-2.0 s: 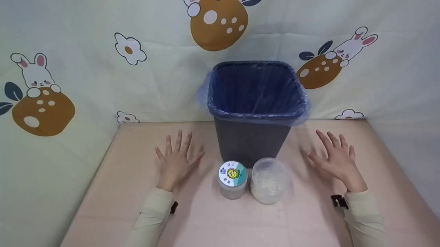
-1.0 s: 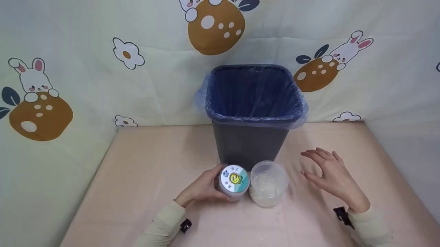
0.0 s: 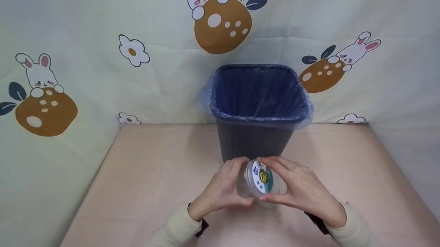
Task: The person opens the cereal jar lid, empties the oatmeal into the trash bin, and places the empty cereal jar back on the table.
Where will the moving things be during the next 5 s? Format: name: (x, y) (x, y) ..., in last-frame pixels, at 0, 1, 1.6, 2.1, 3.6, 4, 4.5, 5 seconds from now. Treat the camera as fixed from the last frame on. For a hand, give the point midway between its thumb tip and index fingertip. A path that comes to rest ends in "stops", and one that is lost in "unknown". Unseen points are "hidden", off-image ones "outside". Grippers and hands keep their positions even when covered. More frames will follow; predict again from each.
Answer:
clear plastic cereal jar: (247, 181) (246, 186) (242, 202) (241, 201) (242, 188) (238, 189) (231, 179) (212, 172)
round jar lid with cartoon label: (261, 177) (261, 183) (260, 205) (260, 205) (258, 189) (257, 191) (279, 177) (306, 168)
left hand: (250, 181) (252, 186) (251, 205) (252, 206) (249, 190) (244, 191) (230, 181) (212, 174)
right hand: (257, 181) (253, 188) (254, 214) (258, 210) (253, 202) (253, 203) (275, 188) (301, 177)

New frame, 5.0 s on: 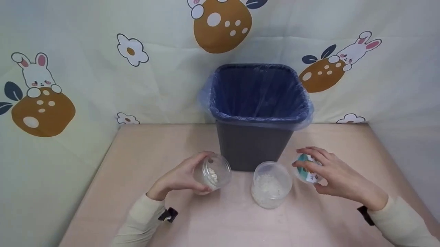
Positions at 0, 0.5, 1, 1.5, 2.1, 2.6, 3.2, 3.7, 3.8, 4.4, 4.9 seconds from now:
clear plastic cereal jar: (212, 173) (202, 179) (204, 184) (200, 182) (194, 187) (192, 189) (194, 191) (193, 176) (192, 173) (183, 131) (180, 92)
left hand: (211, 175) (203, 179) (204, 183) (200, 182) (194, 184) (193, 187) (195, 189) (193, 175) (192, 171) (182, 130) (180, 92)
right hand: (301, 177) (296, 174) (295, 176) (297, 163) (315, 101) (297, 85) (297, 92) stops

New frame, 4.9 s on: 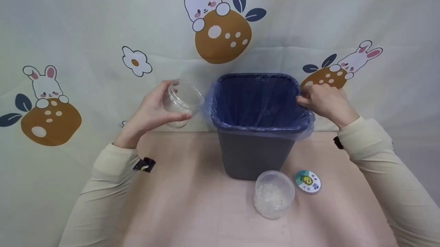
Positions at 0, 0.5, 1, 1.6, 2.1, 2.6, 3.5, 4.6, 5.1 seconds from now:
clear plastic cereal jar: (181, 102) (207, 81) (216, 83) (211, 82) (214, 84) (216, 84) stops
left hand: (182, 102) (206, 84) (218, 86) (213, 86) (215, 86) (216, 86) (216, 87) stops

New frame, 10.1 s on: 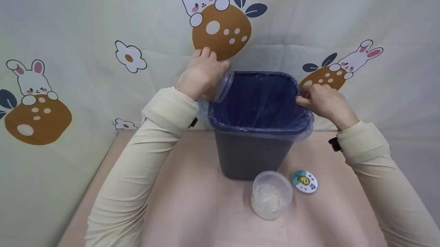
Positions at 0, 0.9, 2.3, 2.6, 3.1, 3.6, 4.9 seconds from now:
clear plastic cereal jar: (220, 85) (221, 85) (221, 85) (218, 84) (220, 74) (220, 77) (222, 84)
left hand: (214, 85) (213, 86) (215, 85) (214, 86) (219, 73) (219, 75) (215, 84)

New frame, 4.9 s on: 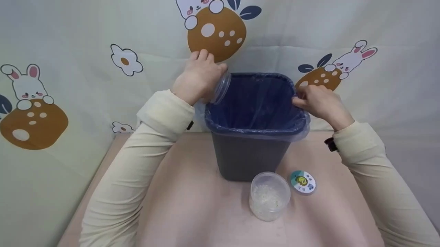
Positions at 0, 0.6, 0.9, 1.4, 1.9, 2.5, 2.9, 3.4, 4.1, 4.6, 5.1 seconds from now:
clear plastic cereal jar: (218, 86) (219, 87) (220, 87) (220, 87) (221, 83) (220, 82) (222, 84) (225, 86) (224, 85) (216, 78) (217, 69)
left hand: (211, 87) (214, 85) (214, 86) (212, 87) (217, 82) (218, 80) (218, 82) (220, 84) (220, 84) (229, 78) (239, 76)

